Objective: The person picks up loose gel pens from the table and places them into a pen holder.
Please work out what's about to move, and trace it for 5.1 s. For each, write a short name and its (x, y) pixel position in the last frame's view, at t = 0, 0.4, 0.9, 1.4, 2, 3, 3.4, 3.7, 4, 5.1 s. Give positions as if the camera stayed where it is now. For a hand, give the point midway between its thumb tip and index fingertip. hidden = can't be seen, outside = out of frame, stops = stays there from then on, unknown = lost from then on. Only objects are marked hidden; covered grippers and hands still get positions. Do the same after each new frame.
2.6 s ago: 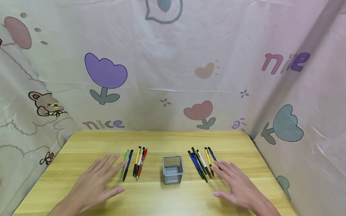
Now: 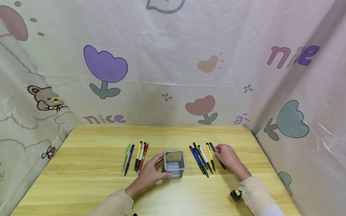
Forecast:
blue gel pen: (217, 155) (217, 155) (217, 156) (218, 158) (216, 153) (199, 150) (194, 150) (189, 150) (184, 153) (178, 160)
gray mesh pen holder: (175, 164) (174, 165) (174, 165) (173, 165) (173, 166) (173, 167) (173, 167) (173, 168) (172, 169) (172, 171)
left hand: (166, 164) (166, 165) (166, 166) (166, 166) (165, 168) (165, 169) (165, 171) (165, 171) (164, 171) (163, 174)
right hand: (213, 151) (212, 152) (214, 156) (214, 158) (212, 151) (195, 151) (190, 151) (187, 151) (181, 154) (174, 162)

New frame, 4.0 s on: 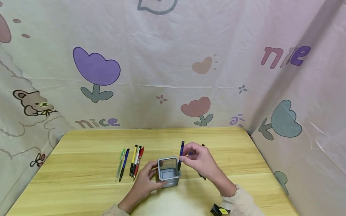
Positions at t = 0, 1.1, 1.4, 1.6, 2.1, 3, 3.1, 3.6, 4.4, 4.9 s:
blue gel pen: (181, 156) (174, 164) (173, 165) (173, 166) (173, 169) (166, 170) stops
right hand: (178, 158) (170, 166) (169, 167) (168, 167) (169, 167) (191, 150) (195, 149) (203, 146) (204, 149) (206, 151)

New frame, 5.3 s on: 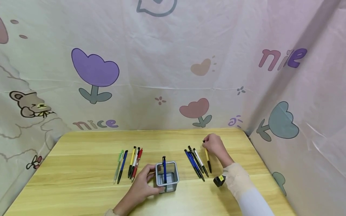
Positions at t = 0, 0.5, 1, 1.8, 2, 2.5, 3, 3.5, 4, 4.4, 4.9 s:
yellow gel pen: (207, 157) (197, 149) (181, 153) (171, 164) (170, 165) (168, 168) stops
right hand: (202, 145) (192, 136) (178, 140) (167, 153) (165, 156) (163, 160) (163, 159) (175, 151) (191, 146) (193, 149) (193, 154)

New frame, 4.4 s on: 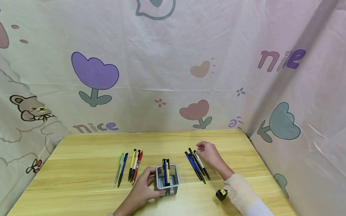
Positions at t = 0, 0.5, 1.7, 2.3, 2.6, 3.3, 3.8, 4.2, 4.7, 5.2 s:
white gel pen: (202, 164) (202, 165) (205, 162) (198, 158) (192, 158) (181, 159) (175, 162) (173, 166) (171, 170) (171, 171)
right hand: (194, 151) (194, 155) (198, 156) (192, 152) (187, 150) (178, 150) (171, 155) (169, 161) (167, 164) (167, 166)

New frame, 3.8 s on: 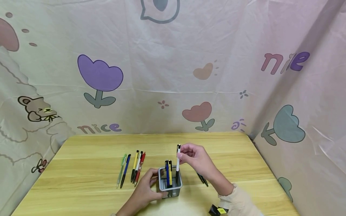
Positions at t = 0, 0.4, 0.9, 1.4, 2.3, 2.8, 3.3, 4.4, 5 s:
white gel pen: (178, 164) (176, 168) (174, 171) stops
right hand: (174, 156) (171, 162) (170, 166) (169, 167) (179, 157) (192, 152) (194, 154) (191, 154) (194, 153)

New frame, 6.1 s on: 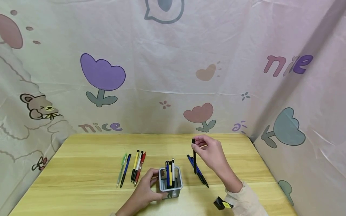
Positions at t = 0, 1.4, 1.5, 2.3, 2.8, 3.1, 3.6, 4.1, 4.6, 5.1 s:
black gel pen: (195, 157) (177, 169) (177, 170) (176, 173) stops
right hand: (190, 144) (175, 158) (174, 160) (171, 166) (171, 167) (171, 166) (175, 164) (187, 155) (191, 157) (190, 160)

